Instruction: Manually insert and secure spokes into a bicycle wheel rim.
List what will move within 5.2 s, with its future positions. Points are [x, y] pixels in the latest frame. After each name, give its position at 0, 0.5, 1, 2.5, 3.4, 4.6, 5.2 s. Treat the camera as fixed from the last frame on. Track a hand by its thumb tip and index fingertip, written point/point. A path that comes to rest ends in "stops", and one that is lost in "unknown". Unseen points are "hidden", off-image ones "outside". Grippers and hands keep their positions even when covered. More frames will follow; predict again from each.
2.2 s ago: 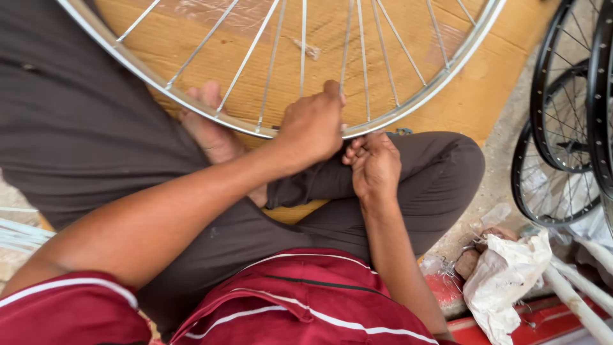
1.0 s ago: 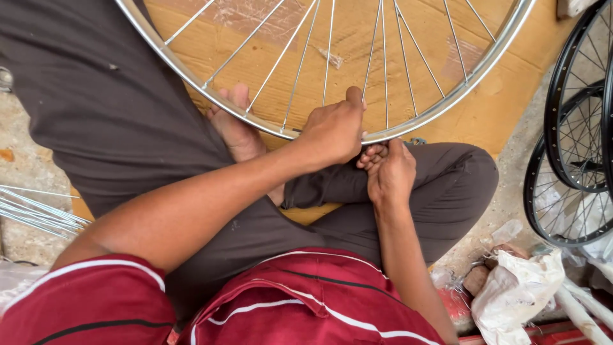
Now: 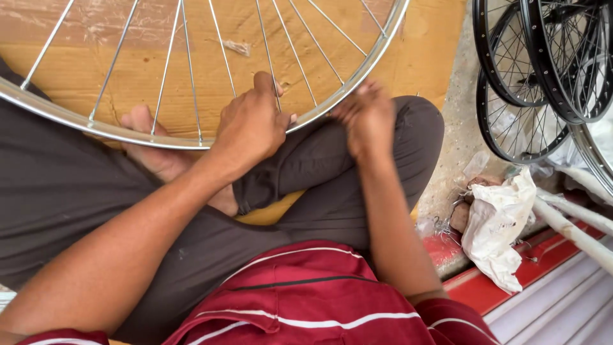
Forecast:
silver spoked bicycle wheel: [192, 53] [196, 55] [191, 51] [176, 39] [171, 25] [193, 17] [288, 56]
left hand: [288, 115]/[271, 88] [283, 118]/[273, 95] [285, 117]/[271, 94] [223, 119]/[214, 94] [29, 78]/outside [257, 40]/[261, 48] [321, 67]/[320, 61]
right hand: [364, 85]/[357, 85] [372, 64]/[361, 56] [412, 30]/[396, 22] outside [334, 10]/outside outside [447, 139]/[448, 133]

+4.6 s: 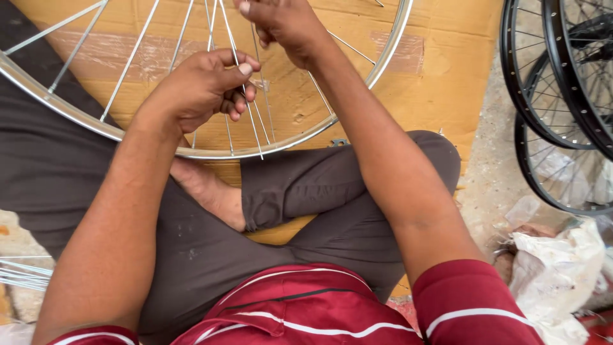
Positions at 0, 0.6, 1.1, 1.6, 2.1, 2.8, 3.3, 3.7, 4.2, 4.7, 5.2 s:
silver spoked bicycle wheel: [201, 48] [285, 74] [236, 76] [228, 78] [214, 78] [217, 70] [250, 42] [286, 26] outside outside outside
small metal spoke nipple: hidden hidden hidden [407, 109] [359, 88] hidden hidden hidden hidden hidden hidden
left hand: [248, 61]/[257, 68] [318, 82]/[320, 77] [344, 85]/[343, 86] [355, 78]/[352, 83] [351, 76]/[345, 81] [353, 80]/[352, 88] [345, 71]/[335, 79] [349, 76]/[340, 78] [347, 72]/[341, 75] [355, 64]/[348, 68] [366, 58]/[356, 67]
right hand: [249, 4]/[255, 12] [474, 152]/[474, 146] [449, 142]/[451, 141] [416, 105]/[412, 97] [363, 89]/[372, 79] [370, 88]/[357, 98] [386, 114]/[380, 110] [442, 151]/[447, 144] [438, 142]/[438, 143] [435, 39]/[425, 47] [408, 14]/[401, 20]

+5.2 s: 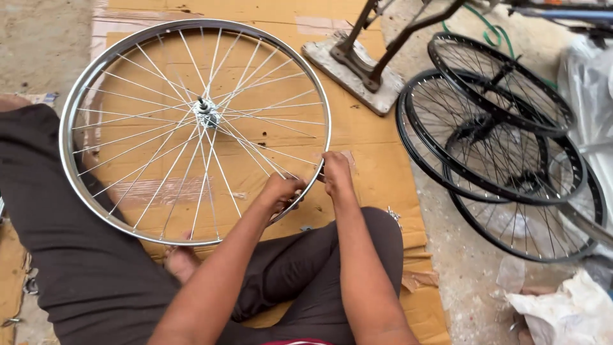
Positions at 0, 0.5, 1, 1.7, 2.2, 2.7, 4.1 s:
silver spoked bicycle wheel: [204, 115] [209, 112] [206, 114] [206, 136] [217, 182] [214, 187] [209, 186]
left hand: [306, 180]/[302, 187] [307, 178]/[303, 185] [306, 175]/[301, 189] [275, 206]/[273, 212] [278, 204]/[277, 204] [277, 205]/[275, 207] [280, 210]/[273, 202]
right hand: [326, 153]/[323, 156] [326, 152]/[323, 155] [325, 150]/[321, 153] [314, 189]/[313, 191] [295, 223]/[299, 218] [293, 221]/[299, 218] [293, 219]/[292, 226]

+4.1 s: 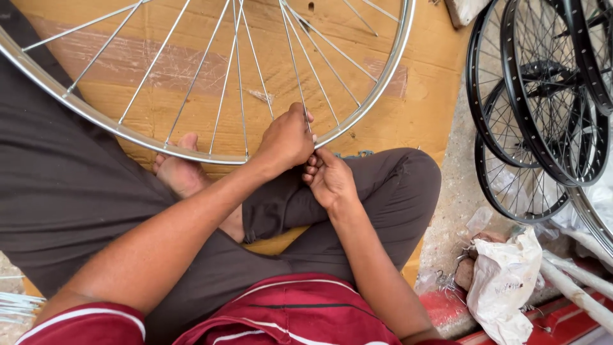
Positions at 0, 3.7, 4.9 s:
silver spoked bicycle wheel: [211, 53] outside [210, 14]
left hand: [313, 133]/[305, 117] [325, 130]/[317, 116] [252, 79]/[238, 59]

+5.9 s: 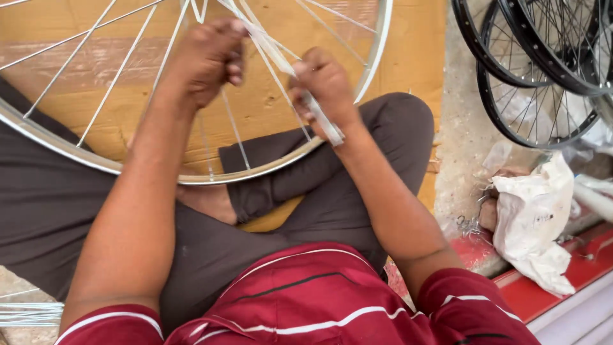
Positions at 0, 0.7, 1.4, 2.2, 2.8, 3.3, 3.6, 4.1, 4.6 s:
silver spoked bicycle wheel: [196, 62] [214, 63] [207, 76] [181, 77] [175, 78] [175, 75] [172, 64] stops
small metal spoke nipple: hidden hidden hidden hidden hidden [435, 132] [316, 108] [299, 84] [302, 81]
left hand: [241, 26]/[247, 39] [274, 90]/[282, 79] [310, 123]/[310, 117] [292, 70]/[293, 74] [280, 66]/[284, 77] [279, 68]/[279, 79] [282, 67]/[282, 76] [281, 66]/[278, 79] [286, 68]/[285, 78]
right hand: [291, 81]/[300, 83] [309, 167]/[310, 165] [461, 107]/[464, 109] [410, 123]/[413, 119] [418, 117]/[416, 114] [432, 132]/[431, 120] [324, 108]/[325, 101] [302, 80]/[311, 71] [303, 80]/[304, 77]

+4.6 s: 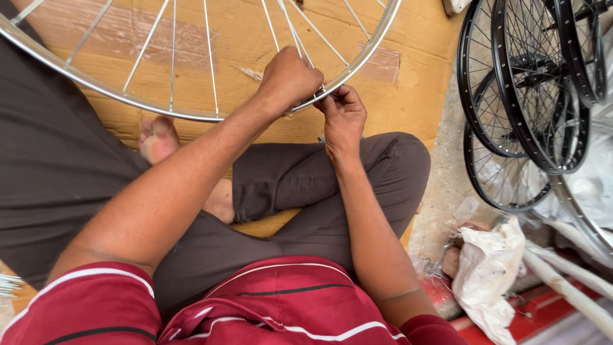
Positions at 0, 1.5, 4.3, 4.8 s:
silver spoked bicycle wheel: [196, 43] [216, 26] outside outside
left hand: [313, 75]/[310, 85] [330, 89]/[316, 98] [332, 114]/[321, 118] [325, 110]/[318, 116]
right hand: [325, 90]/[326, 87] [396, 17]/[384, 18] unknown

